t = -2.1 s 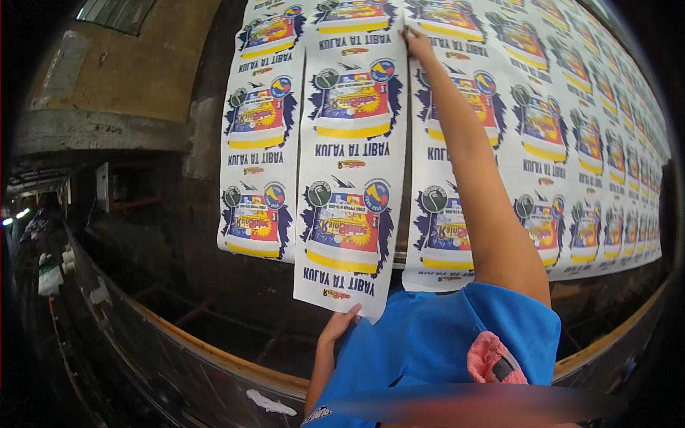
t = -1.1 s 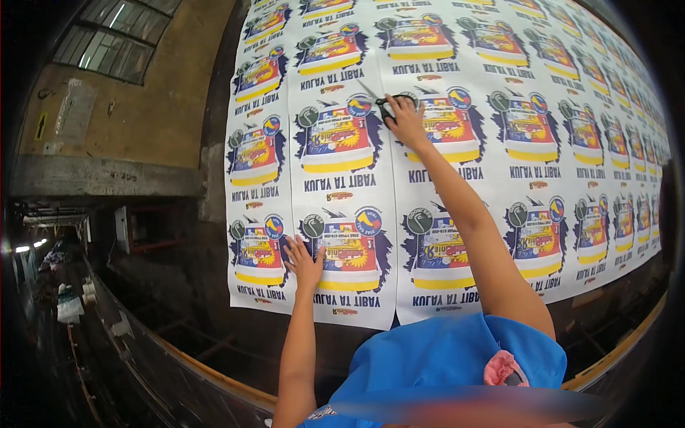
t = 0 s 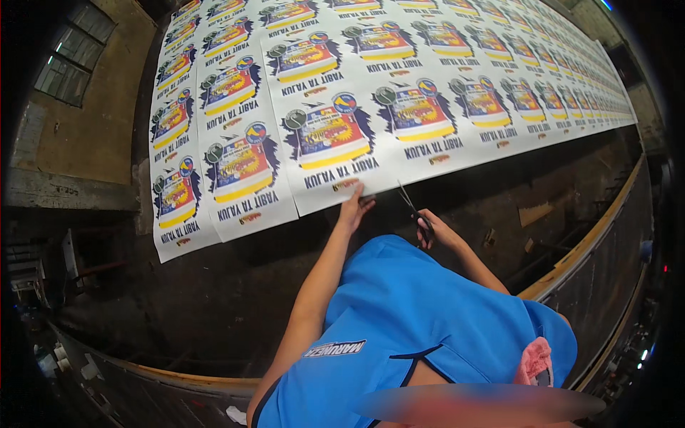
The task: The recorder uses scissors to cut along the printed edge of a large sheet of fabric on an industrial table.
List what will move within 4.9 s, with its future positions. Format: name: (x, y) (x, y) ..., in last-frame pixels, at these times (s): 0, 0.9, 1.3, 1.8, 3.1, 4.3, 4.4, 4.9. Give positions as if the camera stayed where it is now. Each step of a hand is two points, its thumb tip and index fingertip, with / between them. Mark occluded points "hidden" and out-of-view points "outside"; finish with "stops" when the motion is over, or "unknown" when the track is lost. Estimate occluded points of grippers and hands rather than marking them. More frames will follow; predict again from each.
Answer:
black-handled scissors: (415, 212) (393, 143) (370, 82) (334, 34) (502, 124) (487, 163) stops
large white printed fabric sheet: (369, 96) (386, 94) (379, 75) (356, 60) (420, 64) (438, 83) (437, 84) (448, 105)
left hand: (359, 186)/(362, 183) (362, 179)/(360, 181) (359, 187)/(360, 190) (358, 205)/(356, 206) (383, 203)/(375, 206) (444, 159)/(442, 159) stops
right hand: (418, 220)/(414, 218) (393, 148)/(388, 134) (368, 83)/(366, 75) (329, 33)/(329, 29) (507, 126)/(499, 121) (489, 164)/(480, 153) (489, 160)/(480, 152) (495, 167)/(484, 161)

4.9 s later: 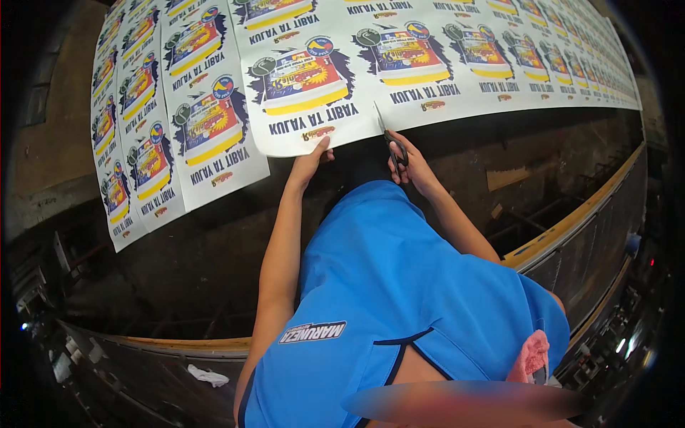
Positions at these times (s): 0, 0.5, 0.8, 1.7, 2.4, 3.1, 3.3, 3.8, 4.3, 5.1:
black-handled scissors: (390, 141) (378, 117) (359, 63) outside (440, 40) (483, 128) (485, 114) (483, 101) (447, 31) outside
large white printed fabric sheet: (342, 64) (343, 63) (341, 47) (294, 34) (353, 16) (422, 29) (427, 24) (428, 28) (437, 16) outside
left hand: (328, 139)/(330, 139) (330, 145)/(331, 147) (326, 149)/(328, 150) (328, 156)/(332, 160) (381, 130)/(361, 106) (442, 126)/(423, 87) (461, 116)/(458, 80) (460, 103)/(469, 91) (463, 104)/(470, 94) (458, 108)/(466, 96)
right hand: (392, 146)/(386, 135) (379, 127)/(379, 108) (356, 66)/(355, 53) outside (438, 40)/(438, 31) (489, 133)/(479, 129) (491, 120)/(479, 115) (484, 105)/(477, 90) (446, 29)/(440, 21) outside

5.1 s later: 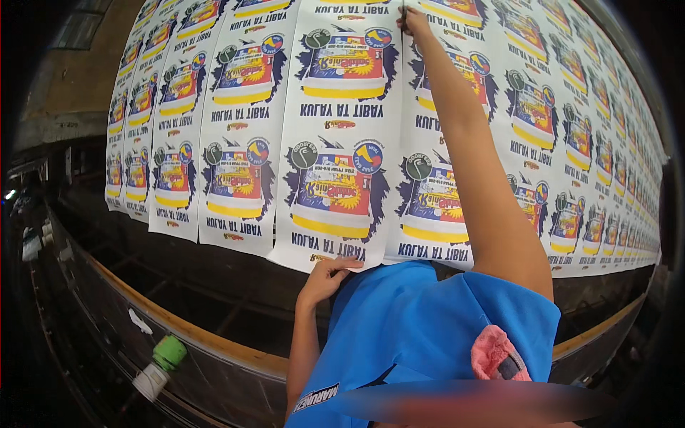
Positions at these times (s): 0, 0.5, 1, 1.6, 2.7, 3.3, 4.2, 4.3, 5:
black-handled scissors: (404, 17) (471, 145) (481, 292) (480, 286) (494, 126) (498, 38) (542, 258) (529, 285) (535, 278)
large white printed fabric sheet: (375, 128) (421, 151) (484, 186) (481, 185) (494, 160) (475, 130) (536, 190) stops
left hand: (346, 272)/(361, 265) (372, 257)/(353, 228) (387, 251)/(380, 230) (458, 261)/(471, 249) (455, 274)/(462, 263) (461, 273)/(462, 260) outside outside outside
right hand: (398, 8)/(398, 7) (470, 148)/(470, 132) (479, 303)/(480, 285) (477, 296)/(479, 276) (493, 126)/(493, 113) (493, 36)/(494, 29) (541, 266)/(545, 254) (525, 292)/(530, 279) (532, 287)/(533, 271)

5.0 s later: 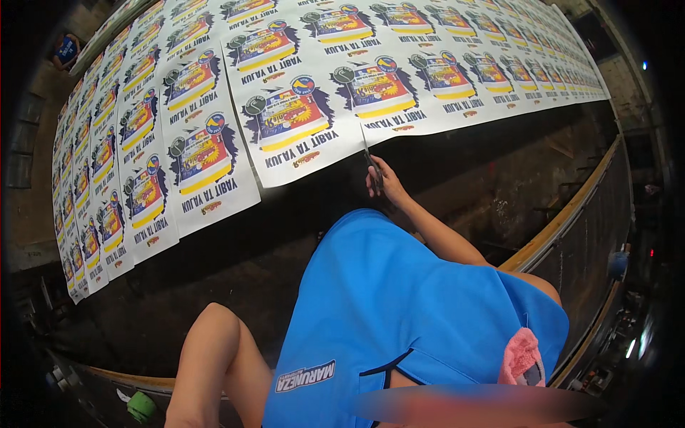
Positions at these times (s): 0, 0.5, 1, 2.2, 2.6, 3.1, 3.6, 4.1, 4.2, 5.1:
black-handled scissors: (370, 160) (372, 152) (359, 134) (286, 7) (323, 31) (424, 68) (459, 124) (446, 142) (447, 159) (436, 126)
large white printed fabric sheet: (294, 86) (285, 90) (297, 88) (240, 30) (251, 29) (289, 49) (314, 48) stops
left hand: outside/(113, 421) (345, 161)/(334, 126) (328, 159)/(339, 140) (330, 154)/(332, 148) (321, 144)/(302, 136) (328, 154)/(299, 142) (325, 152)/(296, 140) (324, 150)/(296, 139) (325, 150)/(297, 138) (410, 137)/(408, 109)
right hand: (368, 169)/(366, 157) (369, 152)/(364, 148) (357, 138)/(355, 127) (281, 9)/(284, 5) (325, 35)/(321, 26) (423, 69)/(422, 57) (456, 124)/(456, 114) (448, 153)/(445, 135) (450, 169)/(445, 150) (447, 136)/(430, 127)

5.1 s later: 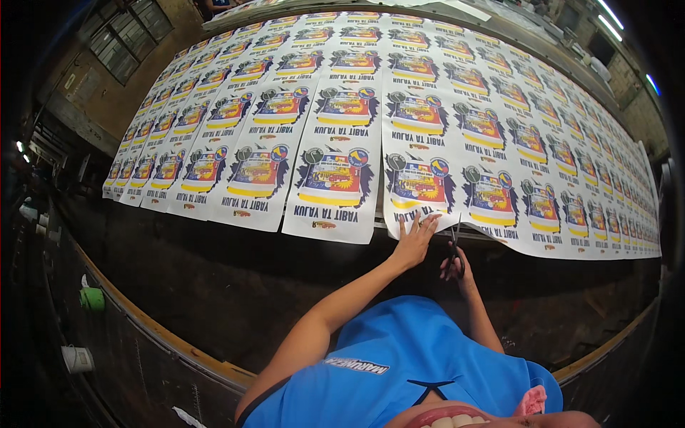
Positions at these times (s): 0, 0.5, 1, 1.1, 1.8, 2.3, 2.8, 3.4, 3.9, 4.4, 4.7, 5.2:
black-handled scissors: (455, 246) (457, 263) (452, 264) (452, 263) (464, 216) (461, 150) (452, 95) (474, 130) (532, 205) (523, 280) (529, 263) (533, 251)
large white printed fabric sheet: (380, 128) (404, 144) (405, 171) (406, 172) (413, 163) (455, 123) (429, 105) (438, 101) (459, 142) (502, 156) (496, 163) (499, 186)
left hand: (428, 246)/(437, 220) (428, 245)/(443, 232) (426, 245)/(441, 236) (426, 246)/(442, 236) (430, 241)/(442, 234) (423, 240)/(433, 236) (423, 250)/(433, 245) (433, 234)/(426, 229) (430, 226)/(422, 219) (494, 258)/(494, 235) (501, 257)/(510, 234) (509, 247)/(521, 234)
right hand: (457, 259)/(452, 245) (461, 267)/(452, 258) (450, 266)/(453, 255) (448, 266)/(452, 254) (461, 213)/(462, 207) (457, 148)/(458, 143) (453, 95)/(451, 90) (473, 130)/(473, 122) (530, 205)/(530, 197) (522, 284)/(521, 277) (531, 267)/(524, 259) (533, 252)/(530, 241)

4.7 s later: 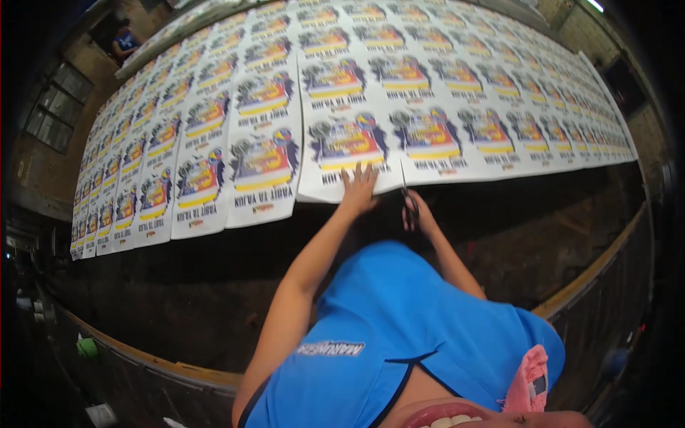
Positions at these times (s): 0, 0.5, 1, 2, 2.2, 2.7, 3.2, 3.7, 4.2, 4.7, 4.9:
black-handled scissors: (408, 197) (407, 182) (396, 156) (354, 65) (363, 47) (409, 85) (447, 121) (494, 186) (494, 210) (492, 181) (494, 185)
large white printed fabric sheet: (326, 107) (333, 128) (340, 126) (317, 102) (318, 93) (319, 84) (355, 93) (402, 86) (411, 84) (421, 106) (422, 111)
left hand: (377, 200)/(378, 172) (374, 186)/(386, 168) (371, 190)/(384, 173) (358, 183)/(362, 184) (363, 181)/(366, 183) (367, 185)/(340, 175) (372, 185)/(339, 167) (465, 202)/(465, 171) (463, 184)/(469, 165) (467, 175)/(476, 160) (468, 174)/(477, 160)
right hand: (409, 200)/(404, 194) (402, 183)/(403, 173) (394, 157)/(397, 149) (351, 64)/(350, 63) (365, 41)/(367, 38) (406, 82)/(409, 76) (442, 126)/(442, 112) (492, 191)/(495, 179) (495, 209)/(489, 205) (495, 185)/(488, 180) (495, 187)/(489, 178)

